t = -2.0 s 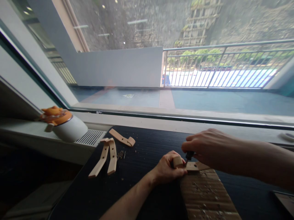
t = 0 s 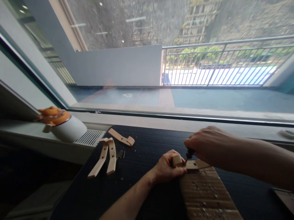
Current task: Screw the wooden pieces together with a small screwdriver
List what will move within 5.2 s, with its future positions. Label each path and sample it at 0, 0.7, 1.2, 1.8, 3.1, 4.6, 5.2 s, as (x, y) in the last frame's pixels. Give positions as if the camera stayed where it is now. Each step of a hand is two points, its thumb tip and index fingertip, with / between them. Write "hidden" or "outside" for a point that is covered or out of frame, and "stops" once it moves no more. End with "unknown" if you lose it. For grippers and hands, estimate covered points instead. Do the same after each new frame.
right hand: (199, 150)/(199, 156) (200, 153)/(197, 158) (193, 152)/(201, 154) (202, 151)/(207, 157) (202, 151)/(198, 157) (203, 154)/(196, 159) (201, 151)/(203, 159)

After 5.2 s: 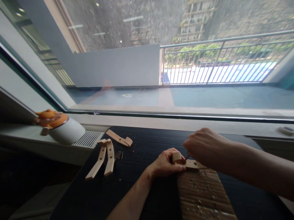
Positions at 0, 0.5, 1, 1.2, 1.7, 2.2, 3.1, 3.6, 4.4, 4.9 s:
right hand: (197, 150)/(199, 158) (200, 150)/(191, 156) (199, 148)/(195, 154) (194, 151)/(187, 155) (199, 149)/(195, 156) (200, 153)/(193, 160) (199, 151)/(193, 158) (199, 151)/(189, 153) (200, 150)/(195, 155) (199, 151)/(194, 157)

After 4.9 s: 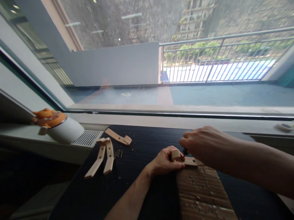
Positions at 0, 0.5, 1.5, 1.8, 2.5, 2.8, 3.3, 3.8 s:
small black-handled screwdriver: (185, 152) (186, 150) (185, 152) (186, 150) (185, 134) (191, 137) (187, 132) (189, 132)
curved wooden hook: (190, 161) (190, 162) (190, 161) (190, 162) (189, 148) stops
left hand: (185, 167)/(183, 160) (186, 168)/(183, 161) (185, 167)/(183, 161) (186, 168)/(183, 161) (185, 153)/(181, 146) stops
right hand: (197, 148)/(193, 154) (200, 147)/(190, 152) (199, 150)/(192, 157) (200, 147)/(193, 154) (182, 131)/(177, 128) (192, 136)/(185, 132) (186, 133)/(180, 122) (187, 132)/(183, 123)

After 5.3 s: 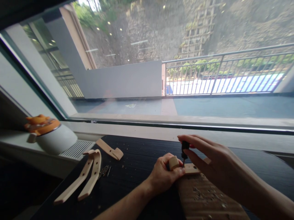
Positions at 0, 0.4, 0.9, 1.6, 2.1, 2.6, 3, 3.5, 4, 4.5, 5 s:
right hand: (187, 149)/(178, 138) (188, 147)/(180, 136) (186, 148)/(179, 137) (188, 148)/(181, 136) (186, 144)/(184, 136) (184, 152)/(174, 141) (188, 147)/(182, 137) (188, 149)/(177, 138) (187, 147)/(185, 138) (189, 147)/(181, 140) (186, 153)/(174, 141)

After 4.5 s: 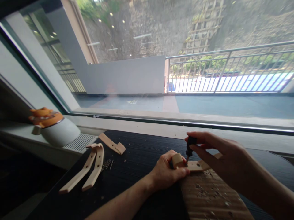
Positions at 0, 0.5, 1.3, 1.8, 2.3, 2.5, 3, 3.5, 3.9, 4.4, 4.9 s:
right hand: (195, 144)/(187, 137) (191, 150)/(179, 138) (192, 146)/(181, 134) (194, 144)/(183, 133) (192, 145)/(184, 132) (192, 144)/(184, 130) (194, 144)/(191, 134) (190, 146)/(181, 133) (194, 144)/(184, 132) (192, 143)/(188, 131) (195, 141)/(189, 128)

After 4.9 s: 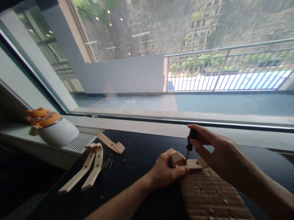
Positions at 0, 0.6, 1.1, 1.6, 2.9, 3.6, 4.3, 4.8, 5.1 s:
left hand: (189, 171)/(184, 163) (189, 171)/(184, 164) (187, 170)/(182, 156) (188, 172)/(183, 162) stops
right hand: (193, 140)/(187, 127) (193, 142)/(186, 128) (191, 141)/(182, 127) (193, 141)/(186, 126) (188, 147)/(181, 135) (188, 147)/(178, 132) (188, 143)/(182, 132) (188, 144)/(180, 133) (185, 144)/(181, 136)

